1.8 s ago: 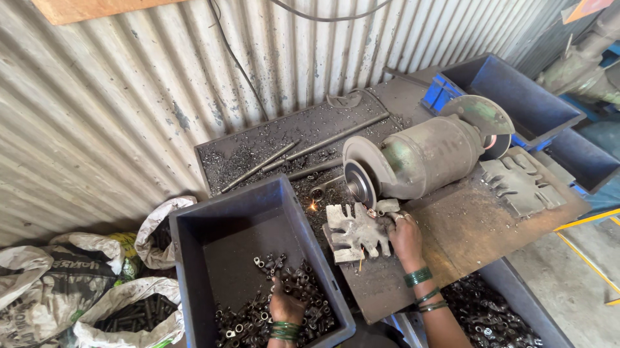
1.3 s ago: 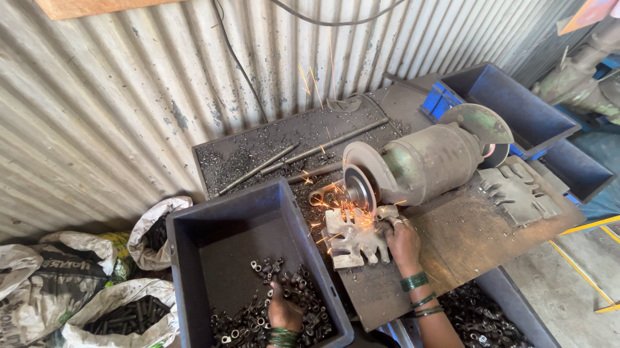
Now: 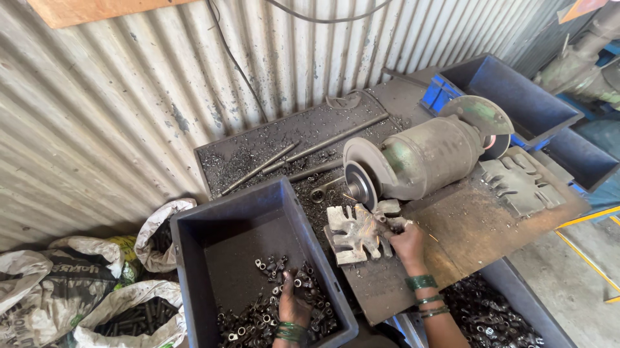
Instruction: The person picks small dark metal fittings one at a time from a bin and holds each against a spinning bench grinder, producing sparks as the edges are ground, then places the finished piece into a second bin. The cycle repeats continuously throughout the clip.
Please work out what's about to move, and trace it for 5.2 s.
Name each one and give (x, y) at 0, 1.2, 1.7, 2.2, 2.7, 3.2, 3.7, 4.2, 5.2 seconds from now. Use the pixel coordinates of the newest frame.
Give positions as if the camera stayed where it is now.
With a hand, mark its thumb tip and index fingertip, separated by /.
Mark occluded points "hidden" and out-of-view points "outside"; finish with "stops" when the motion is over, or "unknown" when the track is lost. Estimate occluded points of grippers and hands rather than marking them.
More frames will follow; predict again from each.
small dark metal fitting: (382, 219) (431, 255) hidden hidden hidden hidden hidden hidden hidden
small dark metal fitting: hidden hidden (312, 295) (337, 276) (389, 236) (385, 216) (381, 211) (378, 218) (388, 229)
handful of dark metal fittings: hidden hidden hidden hidden (250, 259) (309, 265) (295, 261) (303, 269) (300, 279)
left hand: (284, 262)/(297, 259) (289, 263)/(301, 258) (312, 271)/(319, 265) (298, 253)/(260, 238) (260, 228)/(246, 225) (302, 253)/(300, 241) (274, 245)/(290, 243) (284, 246)/(300, 245) (292, 262)/(290, 245)
right hand: (380, 223)/(389, 214) (437, 263)/(438, 254) (312, 304)/(310, 277) (334, 275)/(327, 258) (388, 238)/(395, 227) (391, 219)/(394, 208) (386, 213)/(389, 202) (385, 217)/(389, 206) (374, 230)/(392, 224)

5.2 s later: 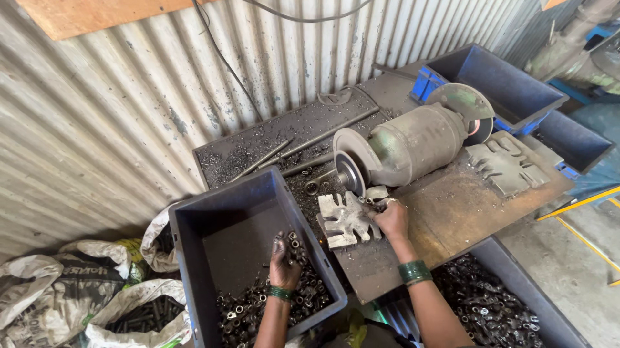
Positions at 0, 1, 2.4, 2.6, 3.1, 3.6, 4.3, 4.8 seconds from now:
small dark metal fitting: hidden hidden (312, 248) (313, 247) (371, 219) (372, 199) (366, 191) (374, 200)
handful of dark metal fittings: (292, 248) (301, 242) hidden hidden (313, 259) (299, 259) (305, 249) (298, 251)
left hand: (284, 233)/(282, 220) (280, 231)/(293, 220) (312, 268)/(307, 239) (316, 265)/(305, 237) (323, 267)/(319, 243) (299, 239)/(303, 232) (301, 233)/(301, 223) (288, 231)/(289, 226)
right hand: (358, 203)/(374, 197) (326, 254)/(317, 233) (322, 251)/(312, 237) (321, 252)/(314, 237) (375, 225)/(369, 211) (375, 204)/(378, 195) (373, 192)/(376, 181) (374, 205)/(376, 197)

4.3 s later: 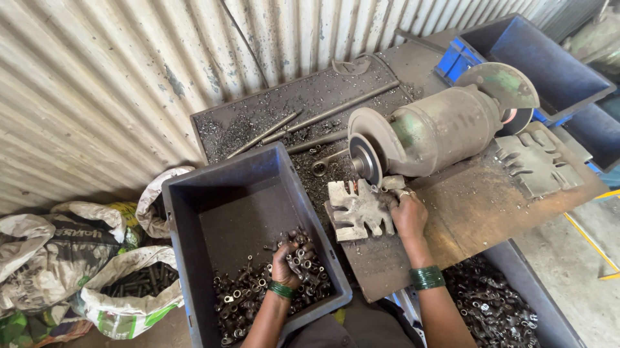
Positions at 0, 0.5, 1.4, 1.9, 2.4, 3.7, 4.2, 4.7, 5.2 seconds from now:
small dark metal fitting: (379, 190) (389, 204) (400, 214) hidden hidden hidden hidden hidden hidden
small dark metal fitting: hidden hidden hidden hidden (307, 280) (378, 188) (373, 186) (381, 207) (373, 199)
handful of dark metal fittings: (301, 257) (292, 258) (288, 263) (295, 275) (286, 275) (294, 243) (294, 239) (294, 256) (296, 253)
left hand: (297, 238)/(298, 224) (282, 234)/(283, 226) (277, 237)/(291, 228) (288, 242)/(305, 243) (303, 262)/(307, 257) (282, 220)/(286, 221) (289, 224)/(297, 220) (293, 233)/(298, 231) (293, 233)/(296, 230)
right hand: (388, 192)/(392, 178) (387, 210)/(392, 201) (397, 217)/(400, 210) (378, 295)/(380, 279) (309, 285)/(312, 262) (388, 191)/(389, 180) (380, 188)/(385, 177) (381, 207)/(389, 201) (379, 201)/(382, 192)

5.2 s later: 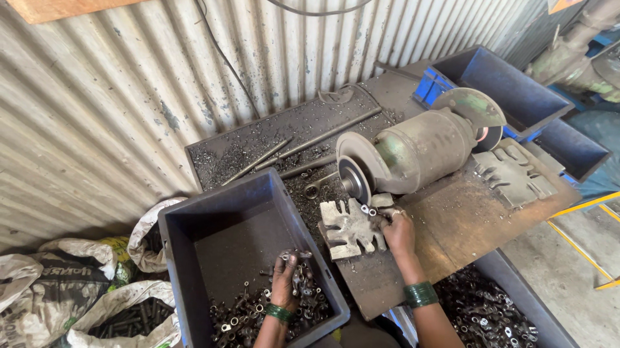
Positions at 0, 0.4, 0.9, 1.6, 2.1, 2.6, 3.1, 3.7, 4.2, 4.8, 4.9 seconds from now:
small dark metal fitting: (369, 211) (373, 209) (408, 240) hidden hidden hidden hidden hidden hidden hidden hidden
small dark metal fitting: hidden hidden hidden (325, 274) (373, 222) (371, 206) (369, 203) (383, 227) (369, 211) (388, 227) (413, 237)
handful of dark metal fittings: (298, 268) (300, 266) (300, 276) (306, 283) (284, 278) (289, 270) (293, 265) (297, 277) (296, 272) (300, 275) (301, 274)
left hand: (295, 248)/(297, 245) (296, 248)/(299, 244) (298, 258)/(301, 249) (331, 278)/(331, 254) (270, 256)/(287, 252) (275, 242)/(296, 251) (283, 242)/(297, 250) (287, 253)/(298, 248) (290, 252)/(293, 242) (295, 257)/(303, 247) (297, 260)/(301, 248)
right hand: (375, 212)/(377, 203) (371, 214)/(378, 205) (400, 245)/(404, 239) (332, 276)/(329, 266) (371, 225)/(378, 217) (380, 211)/(381, 199) (376, 207)/(380, 196) (382, 228)/(383, 218) (371, 211)/(378, 204) (378, 230)/(390, 224) (407, 246)/(414, 240)

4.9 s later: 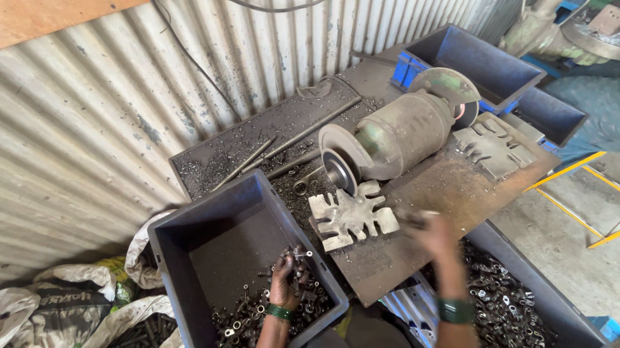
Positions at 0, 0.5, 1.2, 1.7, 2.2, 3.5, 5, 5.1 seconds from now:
small dark metal fitting: hidden hidden hidden (315, 254) (369, 202) (357, 193) hidden hidden
handful of dark metal fittings: (298, 264) (302, 262) (299, 258) (300, 258) (294, 265) (289, 253) hidden hidden
left hand: (292, 251)/(296, 240) (298, 248)/(300, 240) (294, 242)/(298, 233) (315, 250)/(309, 240) (282, 245)/(286, 234) (280, 232)/(285, 225) (301, 246)/(305, 250) (314, 253)/(315, 254)
right hand: (397, 224)/(404, 218) (458, 308)/(440, 325) (377, 307)/(354, 297) (318, 263)/(315, 248) (372, 210)/(376, 200) (358, 200)/(365, 192) (396, 235)/(386, 233) (350, 274)/(354, 251)

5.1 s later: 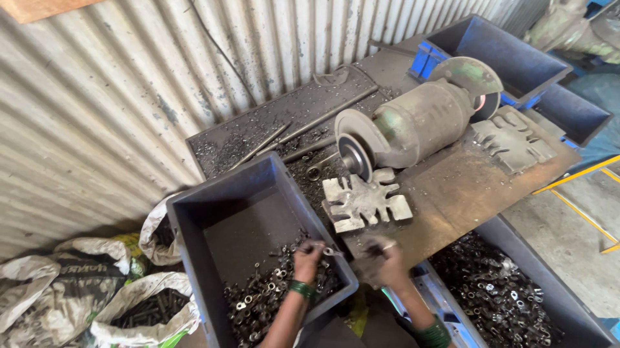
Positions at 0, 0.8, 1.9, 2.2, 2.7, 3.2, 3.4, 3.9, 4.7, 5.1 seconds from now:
small dark metal fitting: (329, 251) (317, 262) (418, 192) (420, 192) (421, 193) (418, 194) (414, 194) (404, 180) (380, 182) (374, 177)
left hand: (330, 230)/(330, 232) (323, 263)/(298, 230) (358, 222)/(350, 205) (360, 223)/(353, 206) (368, 220)/(358, 203) (350, 239)/(314, 207) (340, 236)/(308, 206) (334, 227)/(306, 207) (326, 225)/(314, 219) (325, 243)/(315, 221)
right hand: (364, 251)/(369, 229) (312, 271)/(314, 251) (417, 193)/(413, 175) (419, 195)/(416, 175) (419, 195)/(416, 176) (417, 195)/(414, 178) (413, 192)/(411, 176) (405, 186)/(410, 168) (387, 191)/(389, 181) (386, 182)/(386, 170)

